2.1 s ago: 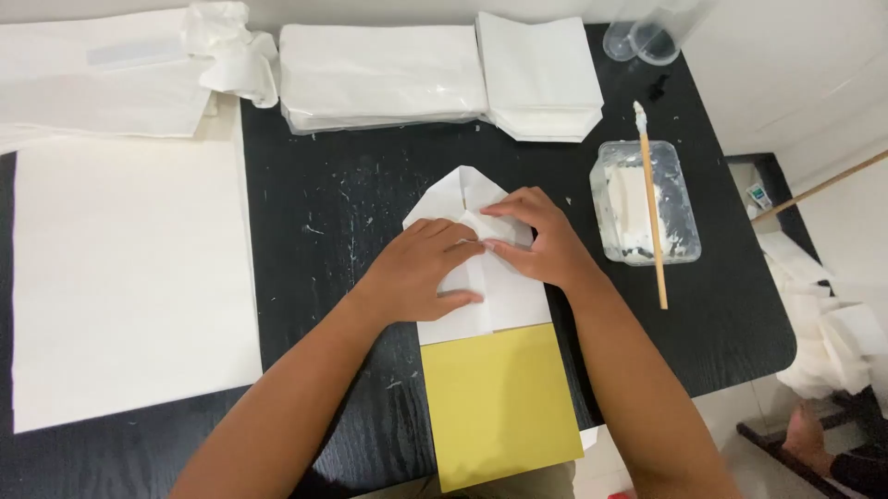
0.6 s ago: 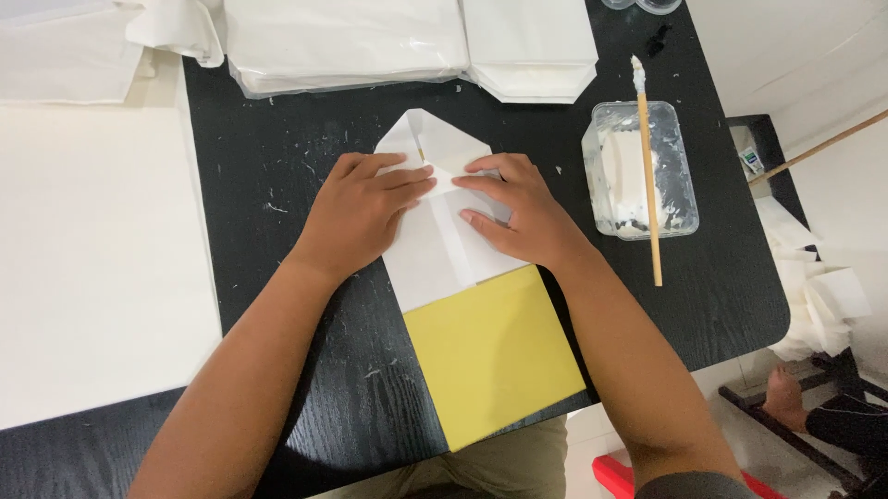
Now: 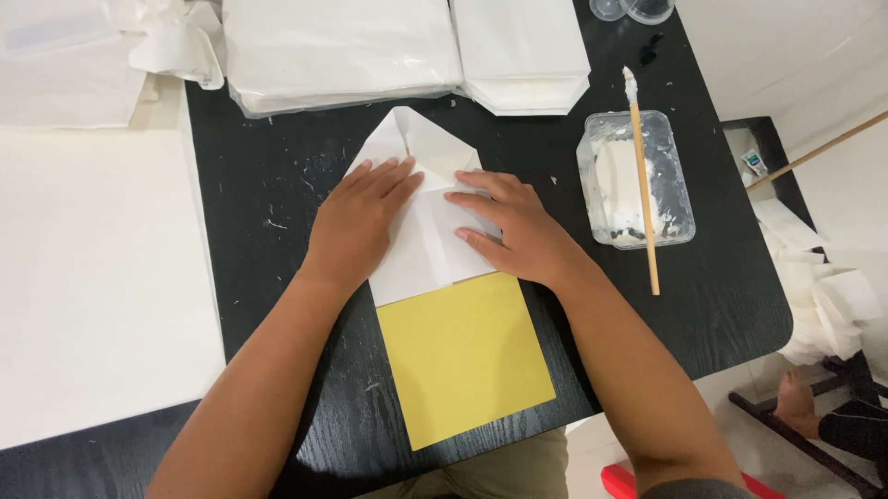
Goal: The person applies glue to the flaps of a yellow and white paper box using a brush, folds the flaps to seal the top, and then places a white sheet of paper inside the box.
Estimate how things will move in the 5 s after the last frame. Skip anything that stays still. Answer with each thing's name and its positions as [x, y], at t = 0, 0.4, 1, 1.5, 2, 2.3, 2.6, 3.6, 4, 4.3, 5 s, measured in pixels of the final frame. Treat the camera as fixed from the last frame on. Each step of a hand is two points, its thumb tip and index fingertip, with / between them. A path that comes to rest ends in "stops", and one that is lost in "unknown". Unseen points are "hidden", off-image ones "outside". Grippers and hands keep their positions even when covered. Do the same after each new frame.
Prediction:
long wooden glue brush: [642, 180] [642, 180] [642, 180] [684, 170] [774, 131] [762, 134] [738, 127] [741, 126] [742, 127] [738, 126] [730, 131]
left hand: [392, 204]/[418, 180] [437, 221]/[425, 174] [440, 231]/[424, 170] stops
right hand: [464, 232]/[447, 203] [464, 236]/[448, 198] [680, 161]/[648, 146] [661, 140]/[644, 138] [754, 119]/[772, 108] [723, 127]/[730, 120] [715, 117]/[760, 92] [698, 118]/[709, 126] [701, 119]/[712, 125] [697, 123]/[703, 128] [682, 129]/[687, 130]

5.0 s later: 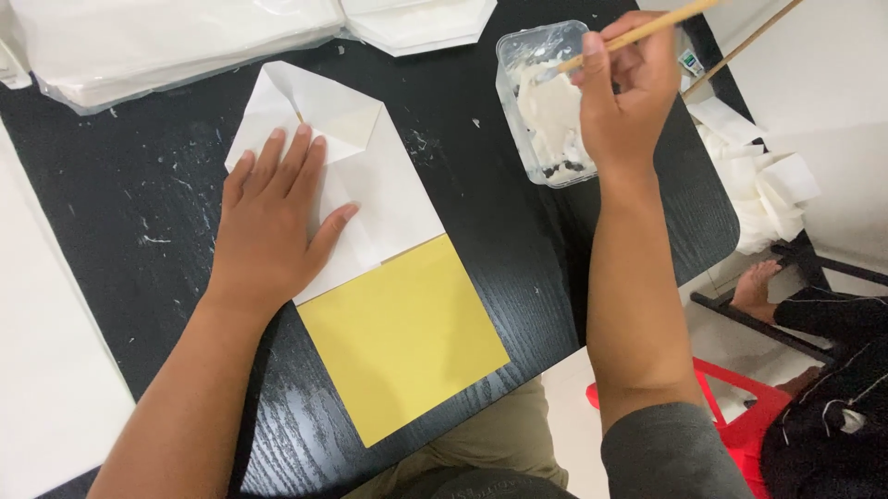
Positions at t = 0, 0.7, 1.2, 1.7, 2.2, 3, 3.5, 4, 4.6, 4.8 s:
yellow and white paper box: [366, 255] [366, 255] [366, 255] [368, 251] [397, 293] [415, 328] stops
long wooden glue brush: [647, 29] [637, 28] [696, 24] [684, 31] [650, 61] [569, 108] [440, 95] [423, 103] [433, 110] [445, 110]
left hand: [349, 208]/[320, 141] [350, 207]/[320, 141] [340, 199]/[321, 145] [278, 163]/[239, 113] [316, 193]/[315, 180] [425, 247]/[389, 174] stops
right hand: [596, 37]/[603, 37] [583, 39]/[592, 40] [681, 11]/[675, 16] [648, 27]/[657, 12] [613, 55]/[644, 31] [501, 116]/[519, 87] [334, 146]/[345, 117] [334, 164]/[348, 143] [333, 167]/[341, 148] [350, 153]/[360, 136]

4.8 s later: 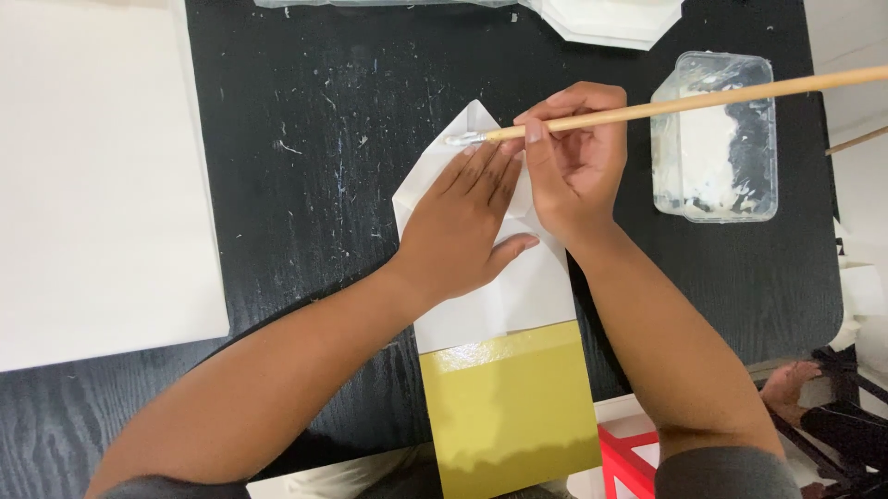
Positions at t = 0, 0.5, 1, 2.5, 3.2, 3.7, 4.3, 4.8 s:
long wooden glue brush: [669, 107] [677, 112] [673, 99] [679, 92] [654, 89] [671, 93] [687, 101] [688, 121]
right hand: [532, 122]/[552, 108] [531, 123]/[552, 113] [535, 115]/[557, 104] [543, 95]/[557, 94] [519, 116]/[532, 111] [535, 98]/[548, 94] [549, 92]/[560, 86] [552, 107]/[571, 88]

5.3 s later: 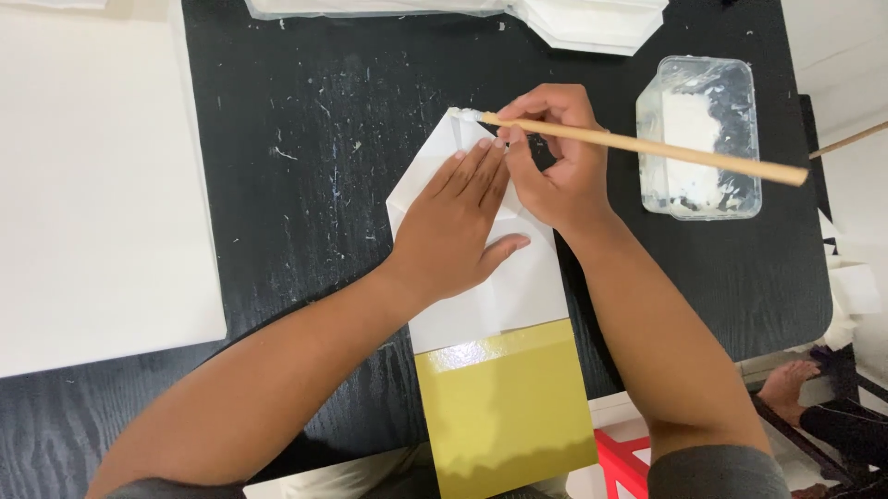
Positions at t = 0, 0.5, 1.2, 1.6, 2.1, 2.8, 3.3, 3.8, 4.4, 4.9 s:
long wooden glue brush: [627, 143] [653, 132] [683, 120] [667, 131] [670, 118] [699, 99] [704, 99] [826, 94] [788, 108] [785, 54]
left hand: [530, 239]/[510, 158] [529, 240]/[506, 165] [526, 245]/[496, 177] stops
right hand: [510, 122]/[513, 111] [526, 124]/[535, 104] [535, 121]/[546, 103] [533, 123]/[542, 104] [530, 118]/[538, 100] [544, 114]/[563, 95] [552, 128]/[565, 104] [791, 37]/[781, 2] [861, 54]/[835, 55] [805, 73]/[830, 42]

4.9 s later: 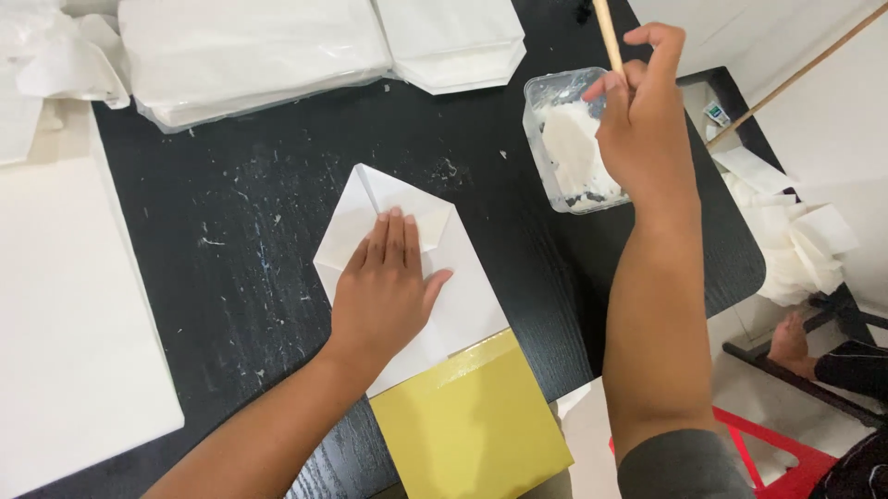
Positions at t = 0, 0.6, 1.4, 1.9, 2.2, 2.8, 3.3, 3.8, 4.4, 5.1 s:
long wooden glue brush: [615, 58] [603, 124] [605, 127] [607, 137] stops
right hand: [619, 73]/[628, 45] [601, 126]/[603, 109] [615, 106]/[604, 74] [558, 124]/[551, 86] [557, 128]/[543, 93] [537, 124]/[546, 91] [533, 124]/[530, 88] [527, 124]/[525, 93] [427, 101]/[422, 63] [415, 96]/[411, 35]

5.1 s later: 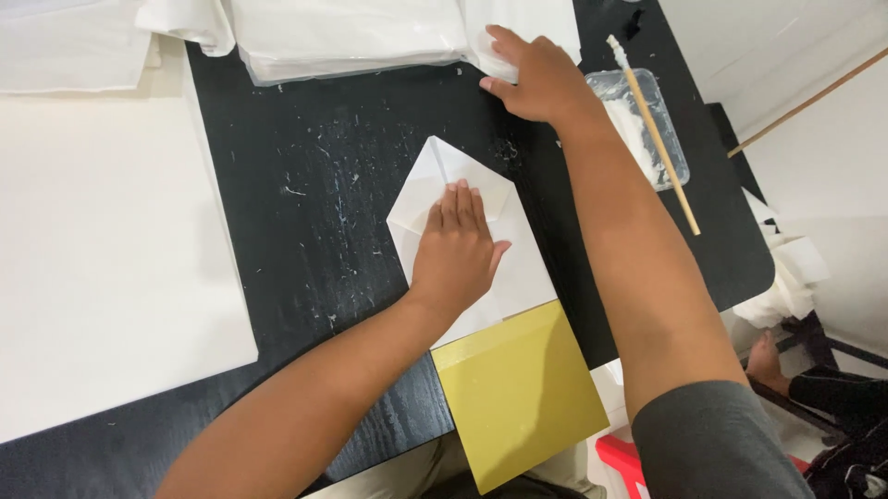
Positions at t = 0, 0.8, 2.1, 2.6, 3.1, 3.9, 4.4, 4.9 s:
yellow and white paper box: [490, 312] [490, 312] [498, 288] [496, 298] [498, 301] [499, 294] stops
left hand: [507, 242]/[474, 189] [510, 229]/[473, 216] [449, 172]/[426, 174] [452, 170]/[453, 167] [461, 181]/[466, 158] [447, 170]/[465, 148] [459, 191]/[453, 133] [465, 200]/[469, 139]
right hand: [487, 82]/[490, 27] [495, 144]/[512, 137] [473, 184]/[490, 147] [463, 205]/[473, 158] [465, 201]/[472, 153] [474, 186]/[478, 134] [481, 180]/[471, 121] [478, 158]/[470, 130]

